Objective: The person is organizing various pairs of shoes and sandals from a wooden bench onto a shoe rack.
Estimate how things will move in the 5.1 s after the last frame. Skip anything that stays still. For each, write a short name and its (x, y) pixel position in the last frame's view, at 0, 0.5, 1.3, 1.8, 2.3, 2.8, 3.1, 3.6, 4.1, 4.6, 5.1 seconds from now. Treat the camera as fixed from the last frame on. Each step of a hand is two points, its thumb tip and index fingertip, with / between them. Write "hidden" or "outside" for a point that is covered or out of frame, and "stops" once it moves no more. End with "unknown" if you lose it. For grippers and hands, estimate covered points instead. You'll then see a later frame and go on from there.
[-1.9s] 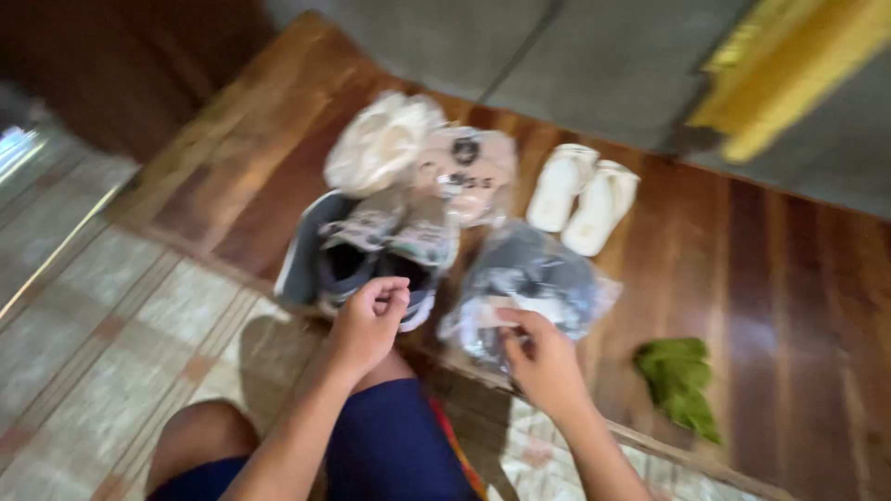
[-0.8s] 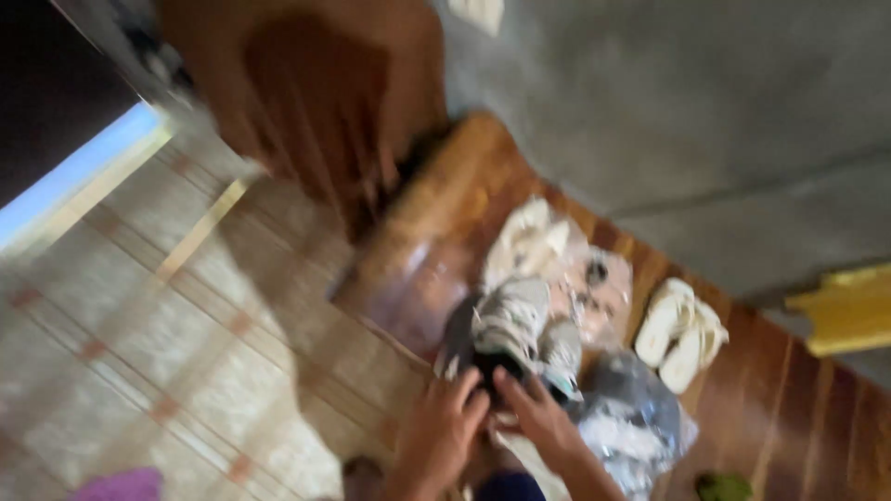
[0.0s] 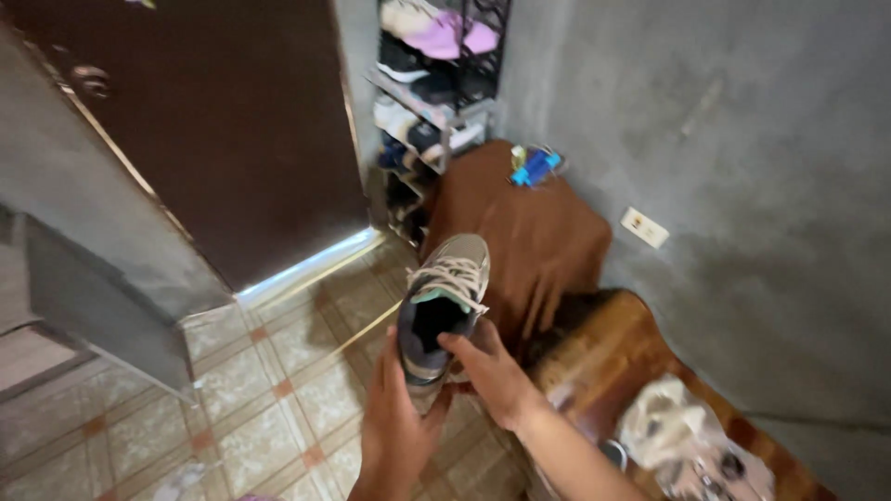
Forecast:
gray and navy sneaker: (443, 309) (310, 192) outside outside outside outside stops
gray and navy sneaker: outside outside outside outside outside outside outside outside outside outside (704, 442)
left hand: (453, 386)/(391, 328) (311, 249)/(248, 204) outside outside outside (327, 47)/(345, 46) (379, 164)/(397, 172) (399, 356)/(420, 363) (560, 445)/(565, 449) outside (625, 427)/(612, 427)
right hand: (448, 337)/(453, 323) (322, 243)/(340, 216) outside outside outside (336, 21)/(351, 17) (380, 170)/(400, 168) (464, 398)/(481, 399) outside outside outside/(679, 496)

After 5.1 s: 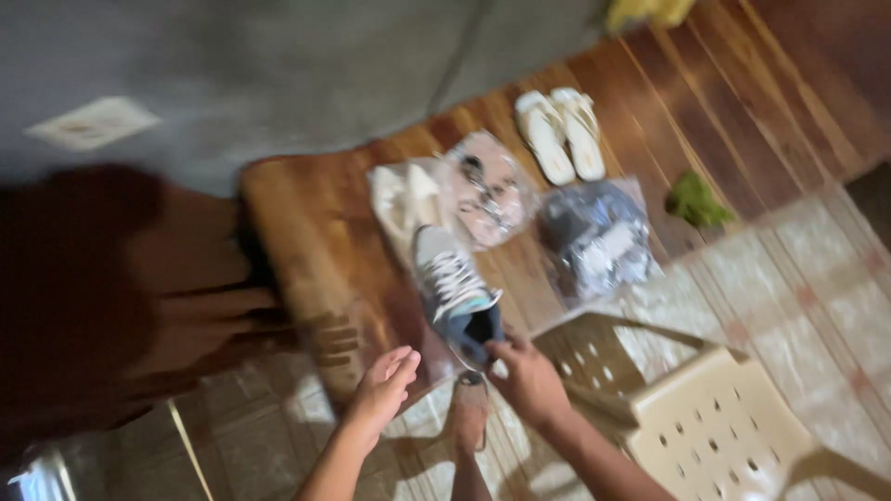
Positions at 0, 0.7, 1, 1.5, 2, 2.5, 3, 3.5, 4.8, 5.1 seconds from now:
dark gray insoles: (452, 324) (452, 324) (452, 324) (452, 324) (452, 324) (452, 324) (452, 324) (452, 324) (482, 291) (326, 448)
left hand: (414, 358)/(411, 351) outside unknown

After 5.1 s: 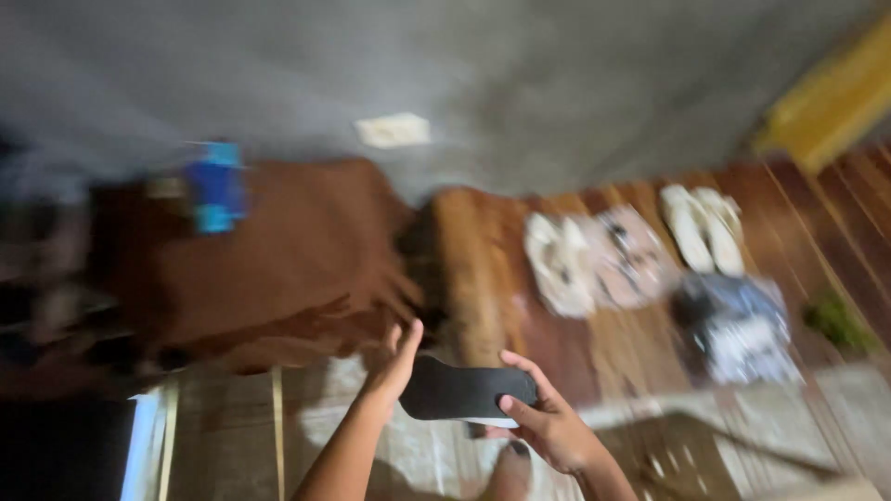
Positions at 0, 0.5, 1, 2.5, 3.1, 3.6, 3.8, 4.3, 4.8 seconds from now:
dark gray insoles: (466, 391) outside outside outside outside hidden hidden hidden hidden
left hand: (418, 326)/(397, 322) outside outside outside outside outside outside outside outside
right hand: (504, 393)/(500, 355) outside outside outside outside outside outside outside outside

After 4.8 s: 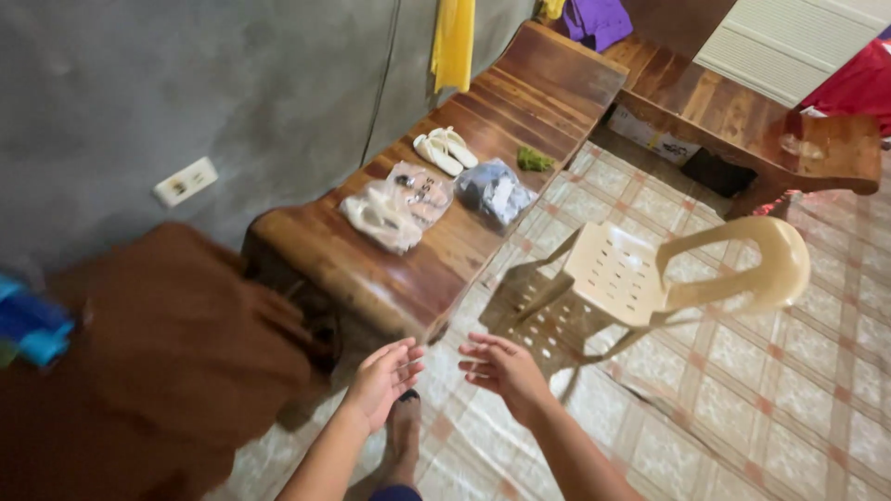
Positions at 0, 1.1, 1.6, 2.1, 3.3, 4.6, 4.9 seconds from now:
dark shoes in a clear plastic bag: (494, 192) (494, 192) (502, 191) (456, 168) outside hidden hidden
left hand: (399, 350)/(412, 343) (491, 228)/(486, 235) (496, 217)/(495, 231) (468, 220)/(466, 225) outside outside outside
right hand: (486, 345)/(471, 336) (526, 200)/(528, 202) (524, 209)/(521, 218) (496, 179)/(486, 187) outside outside outside

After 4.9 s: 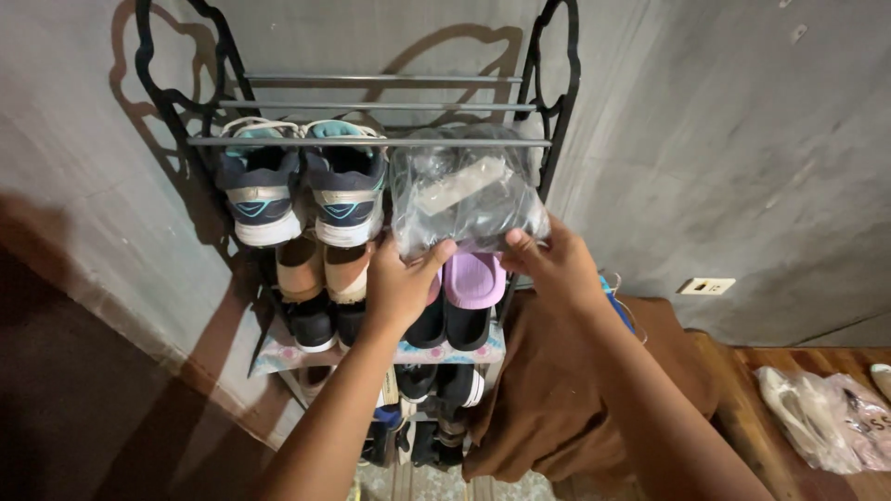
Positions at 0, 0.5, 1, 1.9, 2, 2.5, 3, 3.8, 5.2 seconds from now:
dark shoes in a clear plastic bag: (466, 192) (438, 194) (879, 133) stops
cream flats in a translucent bag: (800, 417) (800, 417) (800, 417) (800, 417) (800, 417) (800, 417) (780, 345) outside outside
left hand: (452, 247)/(435, 237) (432, 258)/(401, 230) (763, 352)/(769, 348) outside (879, 390)/(876, 396) (769, 388)/(746, 389) (789, 378)/(769, 385) (861, 384)/(825, 374) (846, 177)/(753, 161)
right hand: (511, 233)/(515, 215) (500, 243)/(526, 225) (868, 374)/(820, 344) outside outside (842, 385)/(832, 391) (817, 377)/(808, 385) outside outside

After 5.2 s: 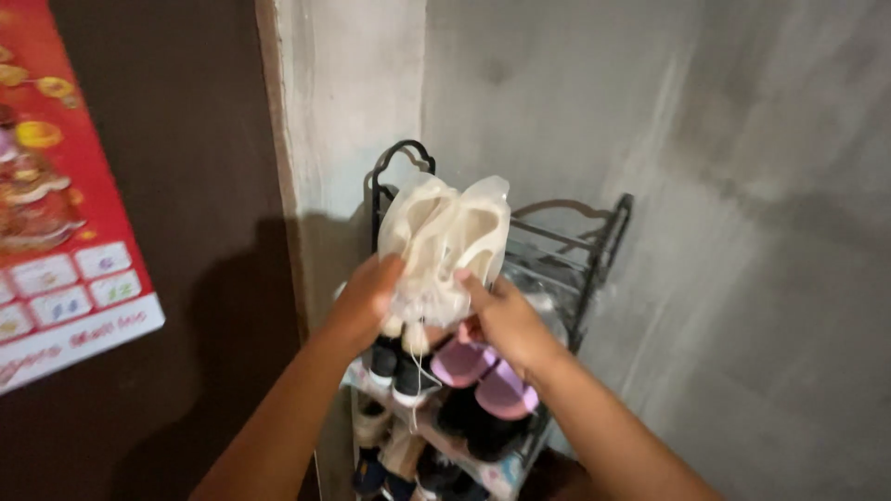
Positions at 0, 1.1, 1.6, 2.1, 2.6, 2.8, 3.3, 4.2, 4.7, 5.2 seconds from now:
cream flats in a translucent bag: (443, 248) (495, 239) (436, 220) stops
left hand: (399, 264)/(416, 267) (375, 212)/(381, 231) (384, 277)/(390, 262) outside outside outside outside outside outside outside
right hand: (463, 273)/(462, 294) (431, 220)/(447, 245) (425, 342)/(468, 309) unknown

